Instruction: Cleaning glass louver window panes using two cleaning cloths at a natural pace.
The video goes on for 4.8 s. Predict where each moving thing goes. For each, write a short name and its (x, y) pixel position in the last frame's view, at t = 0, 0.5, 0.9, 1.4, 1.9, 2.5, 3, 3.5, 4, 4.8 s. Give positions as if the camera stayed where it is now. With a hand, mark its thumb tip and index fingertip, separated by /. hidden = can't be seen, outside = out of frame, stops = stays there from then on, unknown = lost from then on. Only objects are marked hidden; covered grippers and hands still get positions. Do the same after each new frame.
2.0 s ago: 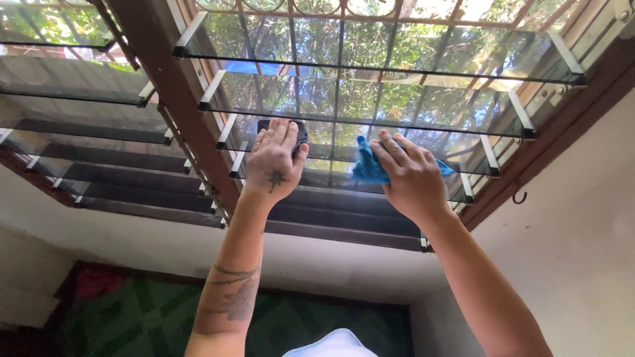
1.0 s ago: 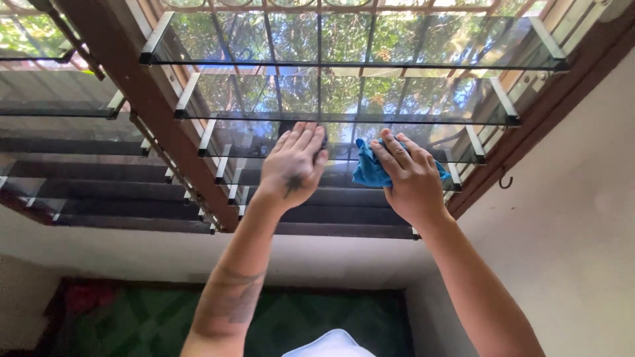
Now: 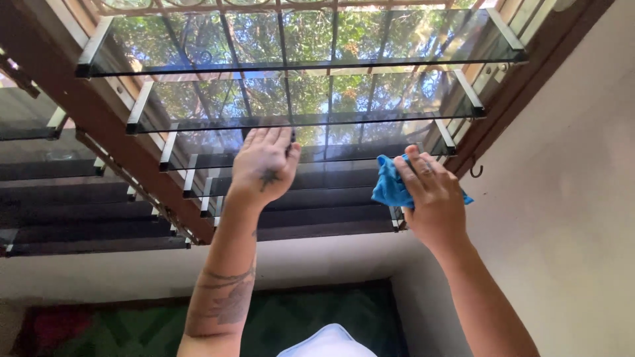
black cleaning cloth: (270, 140) (279, 143) (289, 143) (302, 141) (289, 141) (303, 140) (306, 141) (334, 139) (312, 145) (334, 150)
blue cleaning cloth: (400, 184) (392, 189) (385, 188) (382, 184) stops
left hand: (297, 150)/(288, 128) (296, 155)/(287, 133) (320, 156)/(312, 131) (327, 156)/(317, 130) (316, 154)/(303, 132) (327, 155)/(315, 131) (327, 157)/(316, 133) (357, 153)/(347, 129) (334, 165)/(326, 137) (359, 172)/(353, 143)
right hand: (407, 189)/(393, 161) (399, 196)/(386, 171) (387, 199)/(378, 173) (383, 195)/(380, 172) (381, 192)/(380, 170) stops

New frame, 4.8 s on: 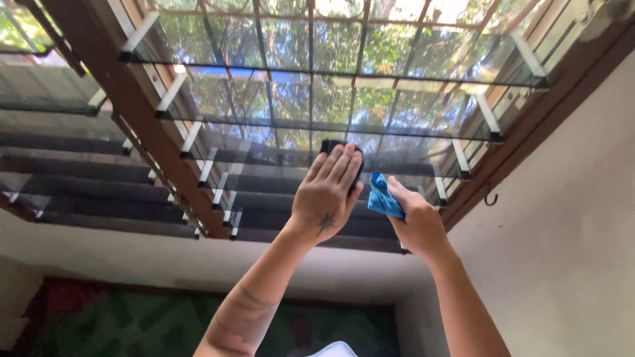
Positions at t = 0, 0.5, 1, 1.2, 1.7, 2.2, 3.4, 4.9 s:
black cleaning cloth: (342, 159) (303, 151) (360, 150) (347, 152) (367, 149) (352, 148) (407, 155) (406, 152)
blue cleaning cloth: (385, 198) (384, 197) (387, 202) (385, 198) (389, 203) (385, 198) (402, 216) (398, 212)
left hand: (364, 183)/(361, 155) (328, 167)/(317, 144) (386, 173)/(376, 145) (368, 179)/(362, 150) (392, 174)/(385, 143) (378, 167)/(366, 141) (425, 188)/(423, 154) (427, 177)/(424, 146)
right hand: (382, 209)/(384, 185) (381, 209)/(382, 186) (381, 207)/(384, 186) (380, 206)/(383, 186) (380, 208)/(383, 185) (381, 208)/(384, 186) (389, 210)/(392, 210) (385, 209)/(394, 203)

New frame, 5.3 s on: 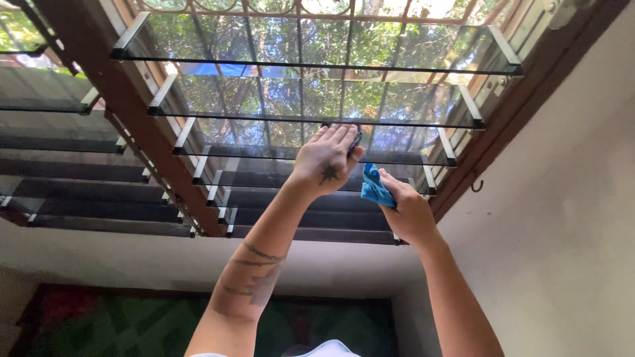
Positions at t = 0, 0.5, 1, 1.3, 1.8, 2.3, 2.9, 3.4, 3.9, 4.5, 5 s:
black cleaning cloth: (341, 137) (321, 136) (280, 134) (249, 133) (199, 133) (206, 144) (228, 150) (272, 149) stops
blue cleaning cloth: (376, 187) (376, 188) (376, 190) (375, 191) (376, 192) (422, 193) (447, 158) (417, 151) (402, 150) (399, 141) (371, 143)
left hand: (362, 153)/(354, 130) (340, 149)/(332, 128) (300, 147)/(292, 126) (270, 145)/(263, 127) (225, 141)/(217, 123) (219, 163)/(218, 131) (246, 159)/(239, 133) (288, 161)/(292, 138) (283, 163)/(285, 134) stops
right hand: (374, 198)/(375, 178) (373, 197)/(374, 178) (370, 198)/(374, 181) (369, 200)/(373, 182) (371, 202)/(375, 182) (415, 185)/(413, 180) (441, 159)/(451, 153) (394, 162)/(404, 139) (375, 165)/(380, 141) (377, 150)/(374, 133) (349, 154)/(352, 130)

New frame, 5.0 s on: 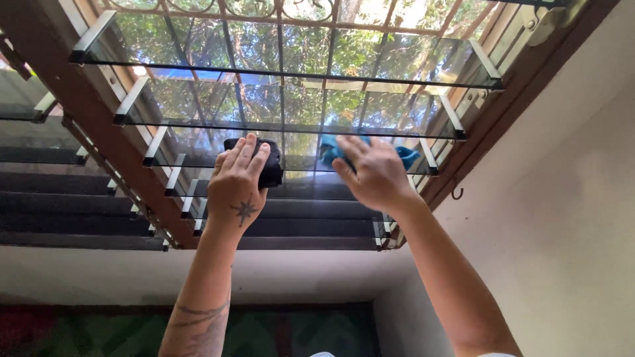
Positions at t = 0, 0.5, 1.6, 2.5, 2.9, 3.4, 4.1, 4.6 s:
black cleaning cloth: (255, 163) (257, 162) (203, 207) (209, 199) (214, 196) stops
blue cleaning cloth: (357, 153) (391, 155) (358, 154) (355, 158) (333, 156) (344, 151) (329, 148) (320, 146)
left hand: (263, 175)/(267, 146) (266, 175)/(264, 140) (201, 209)/(208, 181) (199, 193)/(204, 159) (203, 192)/(207, 160) (211, 186)/(208, 157) stops
right hand: (335, 164)/(337, 139) (361, 159)/(381, 140) (329, 156)/(336, 139) (331, 163)/(337, 144) (305, 164)/(314, 143) (316, 151)/(326, 143) (313, 154)/(317, 140) (305, 150)/(306, 138)

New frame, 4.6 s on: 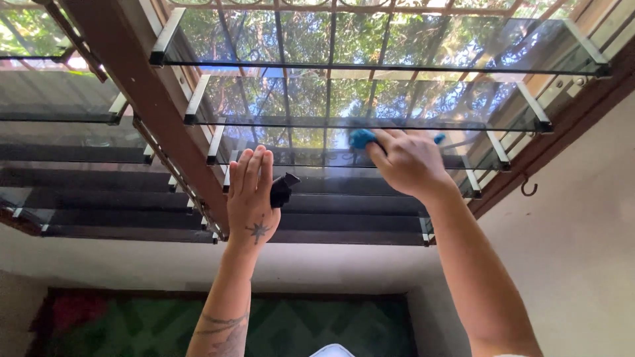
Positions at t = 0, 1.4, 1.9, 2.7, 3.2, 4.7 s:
blue cleaning cloth: (382, 140) (377, 139) (362, 141) (330, 141) stops
right hand: (368, 144)/(365, 131) (367, 146)/(364, 131) (353, 148)/(343, 129) (319, 155)/(310, 133) (312, 150)/(306, 126) (319, 151)/(309, 128)

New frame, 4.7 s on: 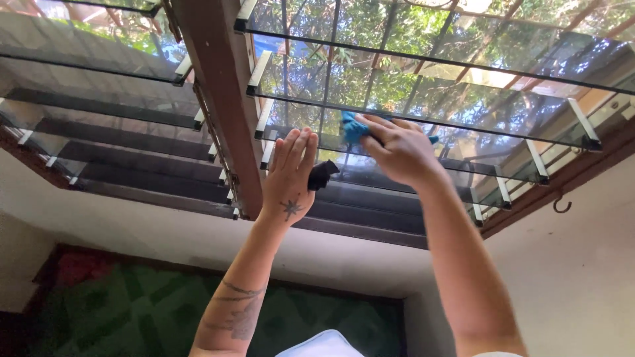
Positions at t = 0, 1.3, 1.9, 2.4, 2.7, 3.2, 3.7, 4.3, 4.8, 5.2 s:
black cleaning cloth: (319, 176) (306, 171) (291, 169) stops
blue cleaning cloth: (369, 132) (351, 134) (342, 125) (340, 136) (333, 120) (323, 120) (324, 122) (327, 122) (321, 119) (317, 123)
left hand: (313, 164)/(317, 135) (296, 163)/(301, 129) (278, 161)/(283, 128) (278, 161)/(284, 128) (279, 163)/(284, 127) (279, 160)/(284, 126) (277, 161)/(283, 128) (283, 159)/(282, 129) (282, 160)/(281, 129) (280, 163)/(279, 128)
right hand: (363, 139)/(355, 116) (349, 149)/(337, 127) (339, 140)/(328, 115) (341, 156)/(328, 129) (323, 132)/(317, 106) (323, 135)/(313, 109) (323, 135)/(315, 113) (320, 133)/(313, 111) (320, 130)/(309, 109) (314, 138)/(301, 113)

